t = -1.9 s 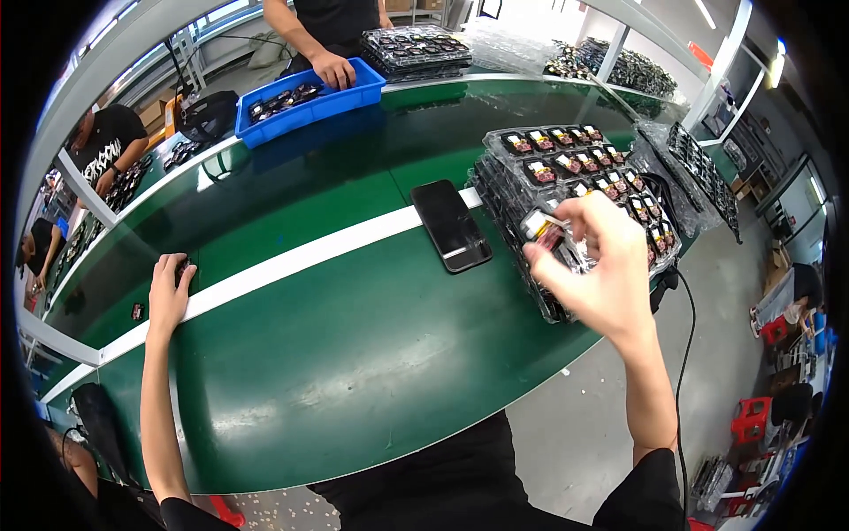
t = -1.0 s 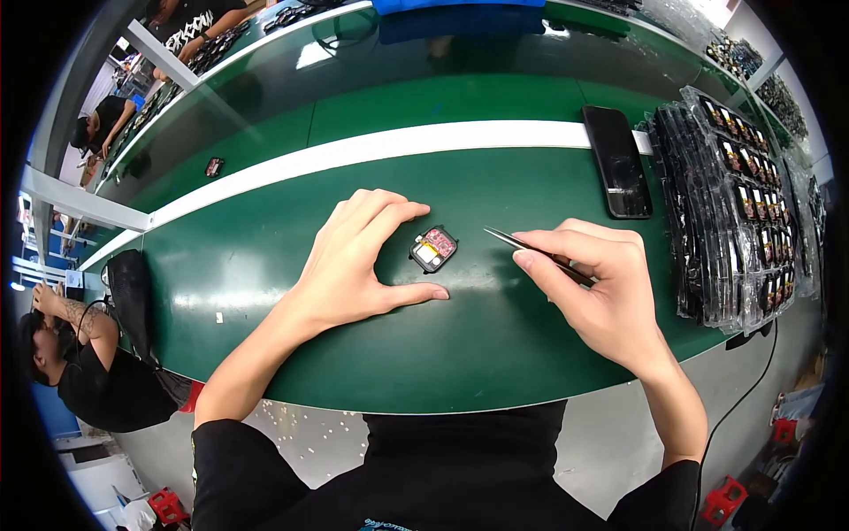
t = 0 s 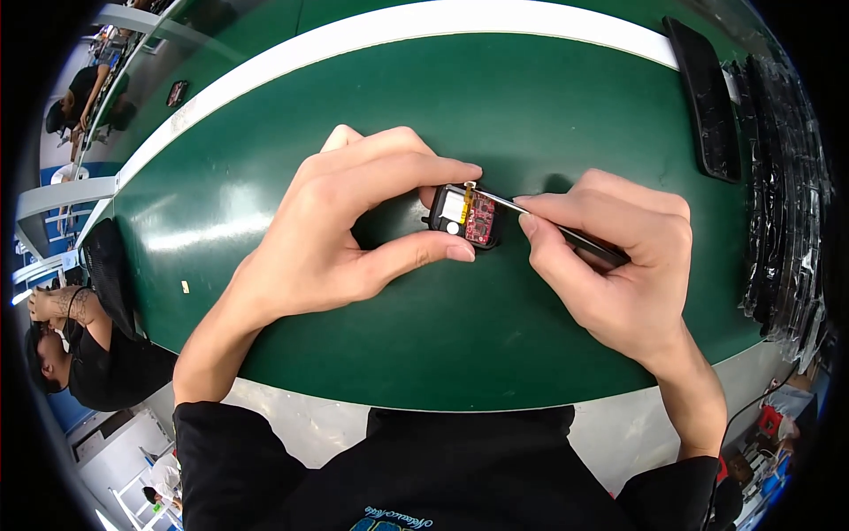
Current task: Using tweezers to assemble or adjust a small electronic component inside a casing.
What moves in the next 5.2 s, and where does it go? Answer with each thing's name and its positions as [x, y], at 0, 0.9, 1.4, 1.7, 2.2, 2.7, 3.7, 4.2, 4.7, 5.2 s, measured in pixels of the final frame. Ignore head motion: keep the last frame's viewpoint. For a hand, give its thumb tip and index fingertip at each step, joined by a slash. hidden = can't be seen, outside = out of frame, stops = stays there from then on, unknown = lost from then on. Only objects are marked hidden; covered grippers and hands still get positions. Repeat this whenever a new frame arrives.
metal tweezers: [547, 224] [538, 229] [546, 240] [544, 242] [543, 243] [512, 237] [550, 212] [500, 199] hidden hidden
black watch casing with red circuit board: [463, 216] [460, 221] [454, 234] [455, 237] [457, 236] [459, 237] [491, 218] [483, 214] hidden hidden
black watch casing with red circuit board: [178, 93] [178, 93] [178, 93] [178, 93] [178, 93] [178, 93] [178, 93] [178, 93] [271, 39] [293, 36]
left hand: [447, 264]/[467, 175] [435, 266]/[450, 176] [426, 294]/[448, 199] [436, 294]/[457, 203] [434, 292]/[453, 208] [440, 283]/[457, 207] [475, 262]/[500, 173] [423, 232]/[477, 156] [266, 47]/[245, 21] [307, 38]/[287, 11]
right hand: [542, 223]/[534, 210] [538, 227]/[524, 204] [540, 238]/[524, 221] [538, 241]/[522, 224] [538, 239]/[520, 225] [532, 243]/[517, 228] [547, 213]/[538, 192] [477, 249]/[489, 188] unknown

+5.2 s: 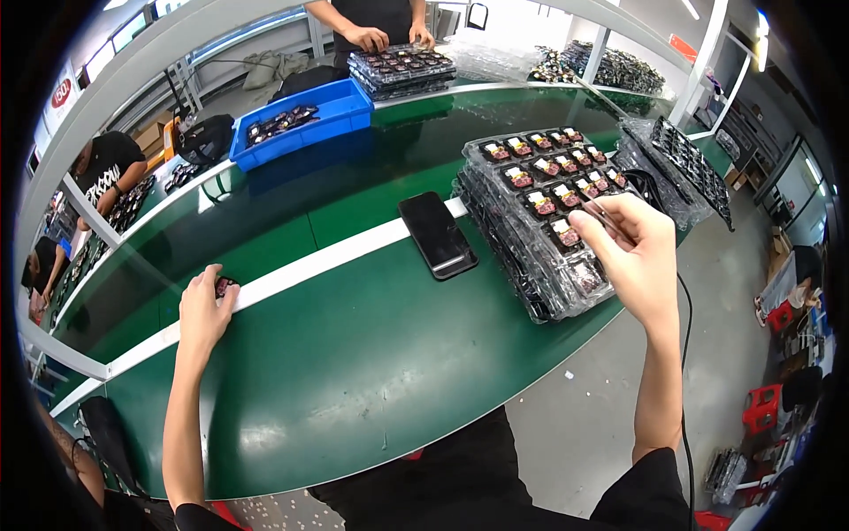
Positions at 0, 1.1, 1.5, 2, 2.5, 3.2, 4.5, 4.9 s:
metal tweezers: [608, 222] [370, 352] [364, 353] [356, 354] [363, 355] [364, 360] [366, 363] [380, 331]
black watch casing with red circuit board: [225, 287] [337, 362] [337, 363] [336, 362] [336, 368] [336, 372] stops
left hand: [234, 289]/[219, 270] [352, 393]/[343, 350] [350, 392]/[341, 347] [349, 391]/[339, 347] [344, 403]/[341, 356] [346, 404]/[342, 360] [346, 403]/[339, 360] [345, 396]/[338, 361]
right hand: [574, 223]/[584, 212] [383, 356]/[376, 349] [378, 357]/[369, 349] [381, 357]/[365, 346] [380, 360]/[371, 352] [382, 364]/[372, 358] [385, 361]/[370, 353] [380, 338]/[378, 328]

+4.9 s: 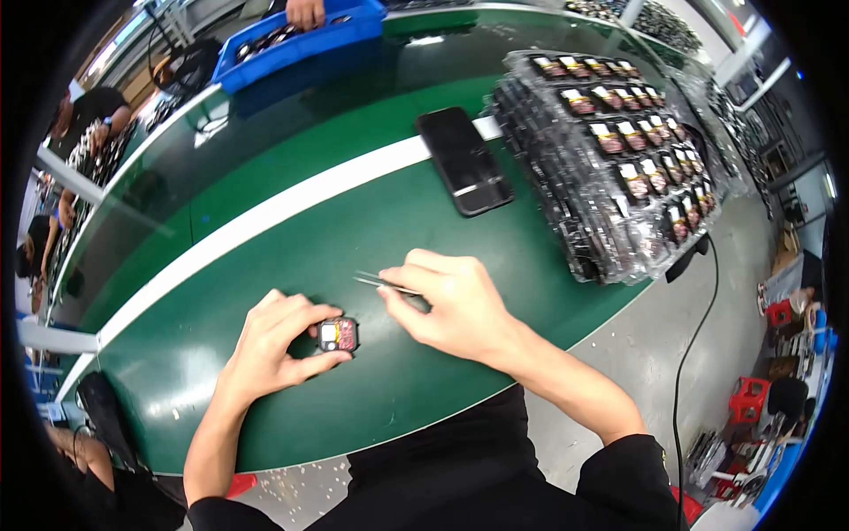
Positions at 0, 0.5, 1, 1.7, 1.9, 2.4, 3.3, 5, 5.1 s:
metal tweezers: [390, 284] [384, 276] [378, 268] [395, 274] stops
black watch casing with red circuit board: [338, 335] [554, 297] [647, 234] [663, 242] stops
left hand: [345, 357]/[336, 317] [520, 325]/[544, 259] [614, 254]/[646, 216] [520, 334]/[568, 267] [458, 369]/[474, 327] [467, 396]/[478, 368] [468, 396]/[472, 374] [448, 365]/[450, 355] [448, 365]/[450, 355]
right hand: [389, 290]/[386, 276] [390, 288]/[389, 274] [386, 278]/[384, 267] [391, 287]/[401, 257] [448, 403]/[472, 364] [495, 381]/[544, 343] [540, 383]/[597, 367] [708, 194]/[706, 202] [707, 195]/[706, 201]

